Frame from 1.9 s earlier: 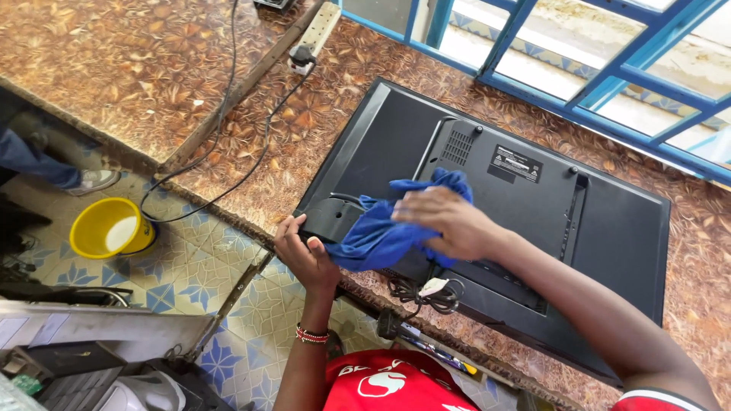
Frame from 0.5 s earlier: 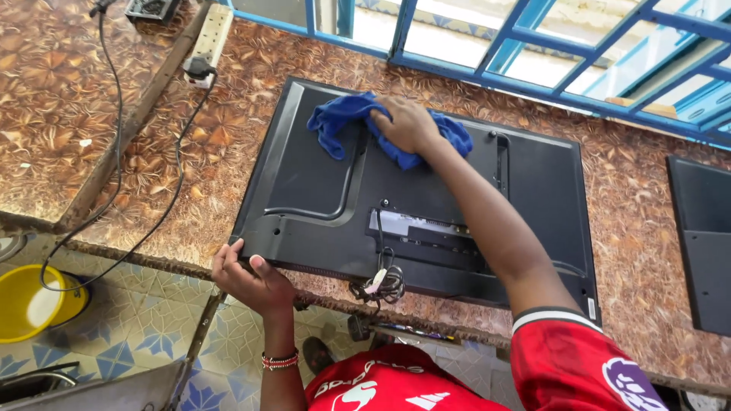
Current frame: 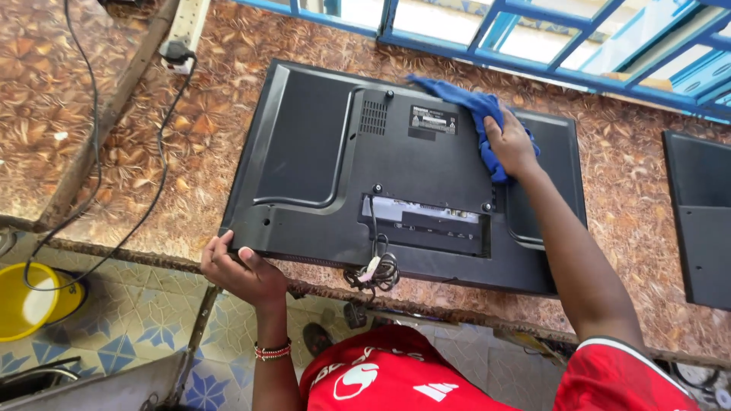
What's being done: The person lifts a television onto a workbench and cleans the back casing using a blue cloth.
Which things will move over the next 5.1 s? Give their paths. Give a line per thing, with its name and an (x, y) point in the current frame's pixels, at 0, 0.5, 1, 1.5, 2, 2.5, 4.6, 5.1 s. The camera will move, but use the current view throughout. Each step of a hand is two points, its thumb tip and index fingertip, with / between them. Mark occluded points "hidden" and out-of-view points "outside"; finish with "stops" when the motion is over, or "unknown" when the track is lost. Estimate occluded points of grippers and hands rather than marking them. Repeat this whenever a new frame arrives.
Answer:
blue cloth: (485, 120) (512, 202) (467, 241) (416, 250) (353, 231) (353, 246) (427, 232) (427, 232)
bundled black power cord with plug: (375, 273) (375, 273) (375, 273) (372, 270) hidden hidden (344, 241) (339, 234)
left hand: (243, 252)/(230, 235) (247, 250)/(234, 232) (286, 276)/(271, 263) (383, 288)/(357, 275) (341, 264)/(352, 251) (349, 260)/(358, 243) (356, 246)/(353, 258) (351, 243)/(347, 256)
right hand: (486, 119)/(495, 105) (522, 221)/(537, 236) (422, 287)/(448, 264) (413, 252)/(417, 242) (343, 281)/(352, 244) (353, 271)/(353, 247) unknown

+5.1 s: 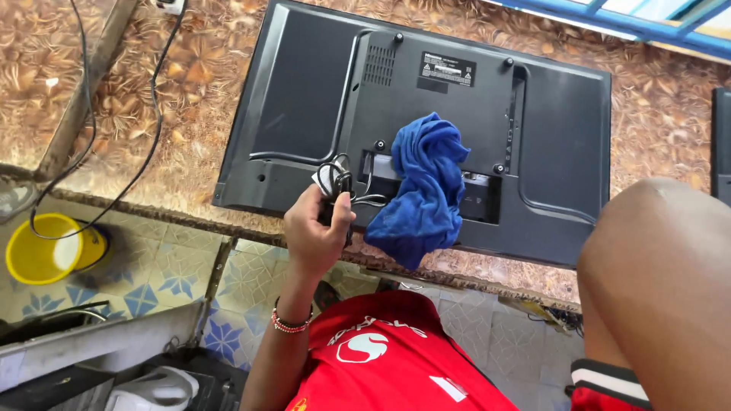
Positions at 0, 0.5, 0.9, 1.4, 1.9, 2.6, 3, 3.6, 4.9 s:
blue cloth: (423, 192) (423, 192) (423, 192) (423, 192) (423, 192) (407, 190) (393, 213) (379, 204) (387, 215)

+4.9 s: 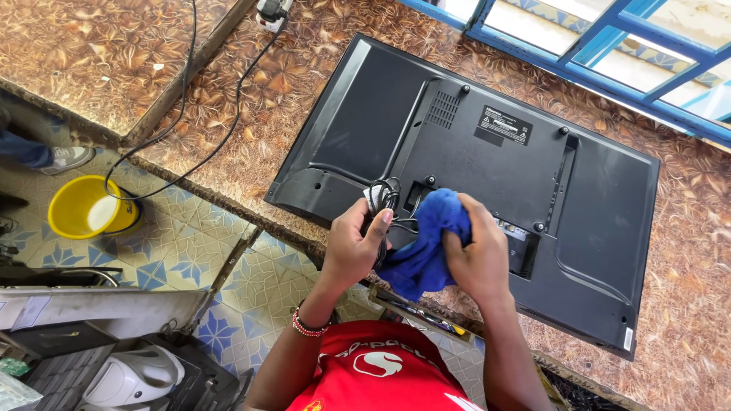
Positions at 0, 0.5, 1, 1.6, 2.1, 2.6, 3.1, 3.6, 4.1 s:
blue cloth: (428, 245) (425, 244) (425, 242) (423, 247) (423, 263) (413, 269) (382, 285) (387, 284) (406, 284)
bundled black power cord with plug: (383, 201) (385, 202) (384, 229) (385, 214) (359, 204) (364, 205) (374, 211) stops
left hand: (392, 212)/(388, 232) (394, 215)/(387, 229) (389, 262)/(354, 225) (354, 276)/(349, 257) (336, 264)/(367, 247) (342, 258)/(372, 242) (344, 259)/(378, 281) (358, 261)/(375, 291) (378, 267)/(392, 246)
right hand: (449, 230)/(455, 196) (441, 225)/(453, 198) (440, 223)/(451, 199) (440, 221)/(450, 199) (452, 243)/(448, 225) (428, 263)/(445, 216) (381, 282)/(377, 260) (380, 279)/(382, 259) (397, 287)/(415, 258)

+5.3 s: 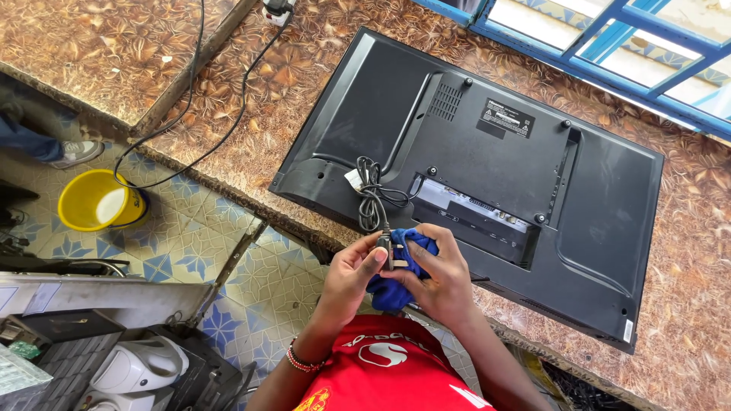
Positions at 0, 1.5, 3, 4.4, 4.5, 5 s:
blue cloth: (402, 265) (403, 269) (408, 271) (441, 263) (444, 260) (437, 257)
left hand: (384, 251)/(391, 232) (378, 248)/(391, 231) (387, 259)/(398, 240) (378, 255)/(382, 236) (374, 256)/(380, 240) (355, 245)/(362, 235)
right hand: (386, 269)/(399, 244) (386, 268)/(401, 256) (400, 278)/(406, 251) (460, 242)/(464, 240) (472, 230)/(479, 225) (458, 225)/(470, 231)

